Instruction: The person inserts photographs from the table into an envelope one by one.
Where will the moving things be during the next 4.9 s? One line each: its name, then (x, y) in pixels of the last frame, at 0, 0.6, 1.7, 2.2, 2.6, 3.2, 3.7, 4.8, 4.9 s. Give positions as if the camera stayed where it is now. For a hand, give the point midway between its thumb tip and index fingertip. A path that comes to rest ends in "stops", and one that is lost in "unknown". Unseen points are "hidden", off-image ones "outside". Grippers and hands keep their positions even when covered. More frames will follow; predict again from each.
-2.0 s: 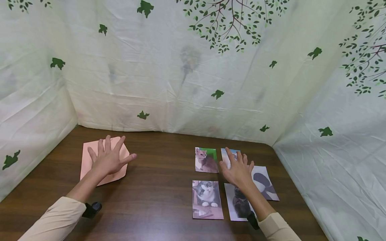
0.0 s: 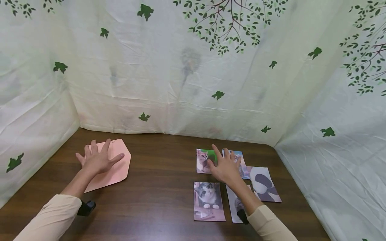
pink envelope: (107, 164) (107, 164) (108, 164) (110, 166) (119, 168) (128, 170) (132, 170) (155, 168) (157, 168)
left hand: (111, 146) (105, 152) (106, 155) (109, 155) (116, 156) (126, 158) (132, 158) (153, 156) (155, 156)
right hand: (205, 152) (186, 152) (174, 152) (173, 153) (173, 154) (177, 155) (185, 153) (222, 147) (225, 147)

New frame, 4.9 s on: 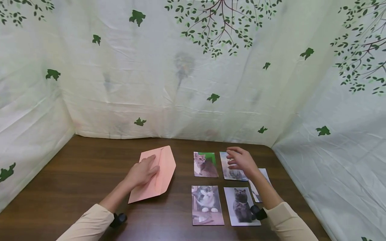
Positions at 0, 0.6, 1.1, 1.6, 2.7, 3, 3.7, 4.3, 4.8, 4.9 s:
right hand: (222, 149) (249, 153) (267, 164) (270, 170) (268, 173) (267, 173) (262, 171) stops

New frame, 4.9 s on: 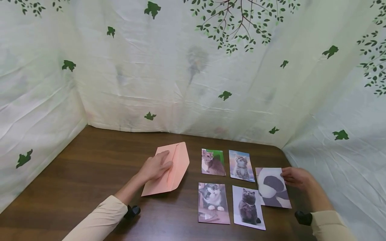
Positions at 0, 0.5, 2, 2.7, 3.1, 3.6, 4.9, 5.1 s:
black and white panda photo: (273, 187) (278, 180) (239, 165) (217, 159) (206, 157) (196, 160) (181, 162) (180, 162)
right hand: (274, 173) (280, 170) (243, 153) (223, 147) (213, 145) (202, 148) (185, 150) (184, 150)

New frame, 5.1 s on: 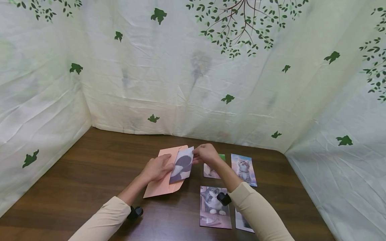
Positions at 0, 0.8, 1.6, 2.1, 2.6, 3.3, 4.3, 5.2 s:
black and white panda photo: (182, 165) (179, 165) (178, 167) (175, 169) stops
right hand: (186, 152) (180, 154) (177, 157) (174, 159) (171, 160) (174, 160) (202, 151) (228, 159)

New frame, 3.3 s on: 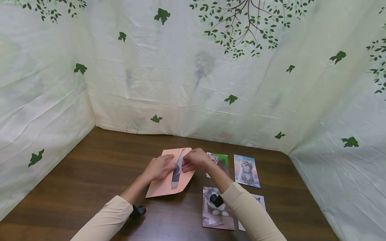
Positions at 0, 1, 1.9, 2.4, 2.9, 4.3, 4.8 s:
right hand: (177, 160) (204, 152) (231, 160) (249, 171) (256, 182) (257, 193) (256, 193)

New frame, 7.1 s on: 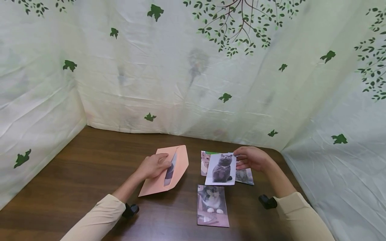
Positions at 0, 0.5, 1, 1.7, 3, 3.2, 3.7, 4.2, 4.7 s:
dark gray cat photo: (221, 169) (207, 162) (194, 162) (182, 166) (172, 170) (172, 170) stops
right hand: (228, 153) (214, 149) (202, 149) (190, 151) (174, 155) (172, 155) (170, 156) stops

